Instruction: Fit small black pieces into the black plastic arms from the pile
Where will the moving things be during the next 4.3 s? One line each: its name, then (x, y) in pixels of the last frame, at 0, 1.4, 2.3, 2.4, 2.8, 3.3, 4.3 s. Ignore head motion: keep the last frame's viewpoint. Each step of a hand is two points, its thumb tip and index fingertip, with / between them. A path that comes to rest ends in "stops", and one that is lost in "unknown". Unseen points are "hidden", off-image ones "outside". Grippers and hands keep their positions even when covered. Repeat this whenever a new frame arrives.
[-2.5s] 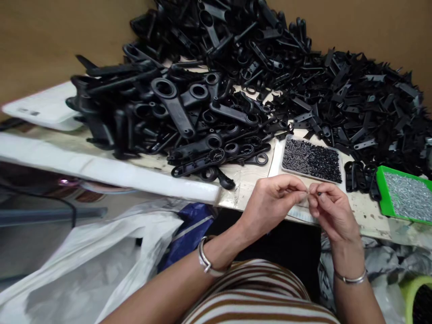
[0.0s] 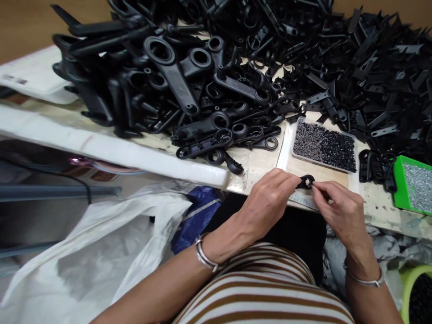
black plastic arm with ring end: (302, 182) (302, 180) (308, 183) (312, 180) (358, 181) (390, 172) (395, 178)
black plastic arm with ring end: (205, 144) (205, 144) (205, 144) (205, 144) (205, 144) (209, 141) (291, 179)
left hand: (292, 187)/(300, 188) (289, 184)/(298, 188) (301, 189)/(307, 190) (303, 192)/(308, 193) (278, 189)/(288, 182) (241, 166)/(247, 171) (290, 179)/(289, 177)
right hand: (316, 189)/(310, 189) (313, 187)/(307, 199) (309, 184)/(317, 169) (308, 184)/(314, 169) (368, 178)/(373, 157) (391, 159)/(382, 146) (335, 158)/(329, 152)

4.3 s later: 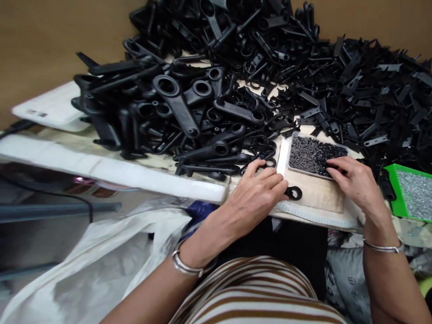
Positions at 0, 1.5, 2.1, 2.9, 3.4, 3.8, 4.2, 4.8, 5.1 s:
black plastic arm with ring end: (286, 193) (293, 196) (293, 196) (293, 196) (293, 196) (293, 196) (294, 198) (290, 198) (288, 197)
small black piece: hidden hidden (345, 170) (322, 167) (318, 170) (317, 174) (307, 198) (299, 198) hidden
left hand: (287, 193)/(286, 190) (294, 153)/(293, 165) (300, 155)/(300, 165) (326, 170)/(317, 161) (323, 175)/(314, 166) (313, 177)/(314, 178) (281, 201)/(291, 199) (286, 201)/(293, 196) (285, 201)/(293, 195)
right hand: (330, 169)/(324, 163) (333, 166)/(328, 162) (345, 171)/(344, 168) (322, 170)/(324, 165) (320, 173)/(318, 171) (320, 177)/(314, 177) (312, 202)/(306, 204) (298, 202)/(297, 207) (298, 200)/(299, 205)

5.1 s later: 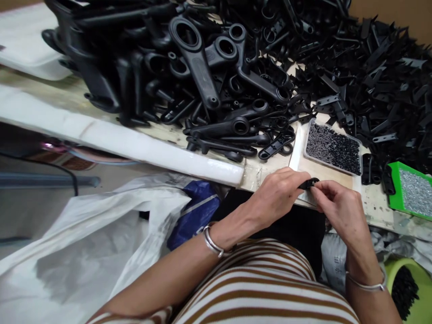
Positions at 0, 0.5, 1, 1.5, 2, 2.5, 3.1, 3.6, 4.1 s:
black plastic arm with ring end: (306, 184) (306, 185) (305, 183) (305, 185) (305, 185) (303, 185) (312, 185) (314, 185) (319, 188)
left hand: (300, 188)/(309, 182) (300, 187)/(309, 184) (297, 185)/(309, 181) (299, 187)/(308, 183) (298, 188)/(307, 184) (298, 187)/(308, 183) (309, 189)/(315, 184) (308, 187)/(317, 184) (312, 191)/(322, 187)
right hand: (312, 188)/(312, 193) (316, 186)/(313, 196) (322, 194)/(312, 196) (314, 187)/(314, 200) (312, 189)/(315, 203) (311, 191)/(316, 201) (325, 183)/(321, 171) (325, 182)/(317, 173) (320, 182)/(322, 176)

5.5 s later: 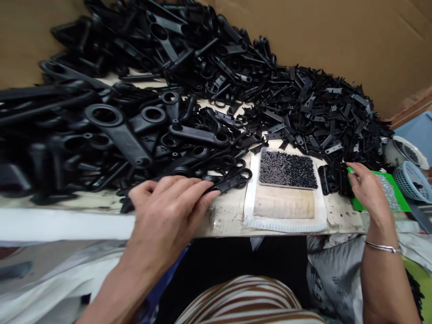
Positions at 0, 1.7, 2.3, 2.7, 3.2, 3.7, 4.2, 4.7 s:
small bunch of black plastic arms: (332, 179) (332, 179) (332, 180) (332, 180) (332, 174) (331, 167) stops
left hand: (217, 190)/(211, 188) (214, 203)/(223, 190) (274, 218)/(281, 219) (287, 222)/(295, 223) (322, 189)/(339, 180) (323, 168)/(331, 168) (288, 161)/(304, 158) (225, 195)/(228, 193)
right hand: (348, 173)/(342, 163) (344, 154)/(338, 153) (332, 177)/(324, 171) (346, 189)/(340, 181) (349, 195)/(336, 182) (341, 179)/(331, 168) (346, 185)/(340, 173) (315, 178)/(312, 170)

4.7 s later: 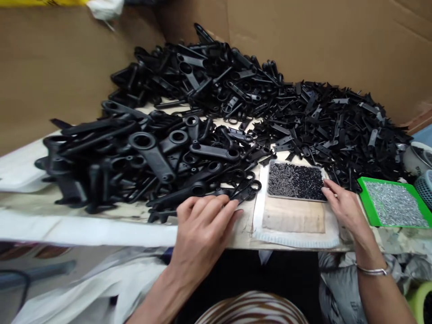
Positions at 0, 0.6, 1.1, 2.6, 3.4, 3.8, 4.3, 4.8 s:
black plastic arm with ring end: (243, 193) (239, 194) (263, 216) (271, 223) (282, 222) stops
left hand: (237, 208)/(239, 205) (229, 208)/(234, 204) (246, 234)/(260, 225) (259, 227)/(262, 221) (226, 214)/(239, 210) (255, 174)/(256, 162) (240, 173)/(250, 154) (255, 176)/(256, 167)
right hand: (326, 190)/(323, 181) (323, 191)/(319, 182) (322, 202)/(319, 191) (289, 228)/(289, 233) (292, 231)/(287, 229) (293, 230)/(285, 230) (296, 228)/(287, 226) (306, 186)/(301, 185)

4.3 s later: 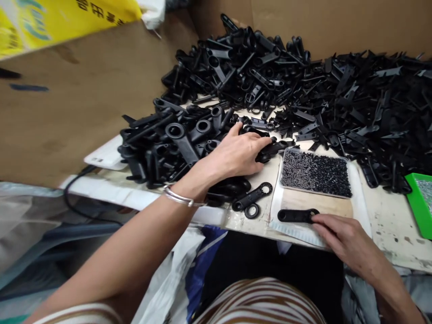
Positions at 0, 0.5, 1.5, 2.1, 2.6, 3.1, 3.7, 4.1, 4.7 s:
small black piece: hidden hidden (327, 177) (324, 195) (322, 196) (351, 198) (341, 196) (333, 195) (327, 192)
left hand: (260, 162)/(271, 142) (274, 165)/(276, 155) (309, 168)/(319, 172) (321, 198)/(319, 185) (317, 199)/(317, 188) (300, 169)/(304, 179) (295, 171)/(298, 180) (292, 169)/(303, 170) (309, 184)/(315, 157)
right hand: (317, 224)/(308, 220) (332, 179)/(325, 178) (330, 178)/(329, 177) (325, 197)/(325, 197) (328, 198)/(326, 201) (351, 201)/(351, 198) (342, 200)/(342, 197) (334, 198)/(335, 195) (328, 195)/(328, 191)

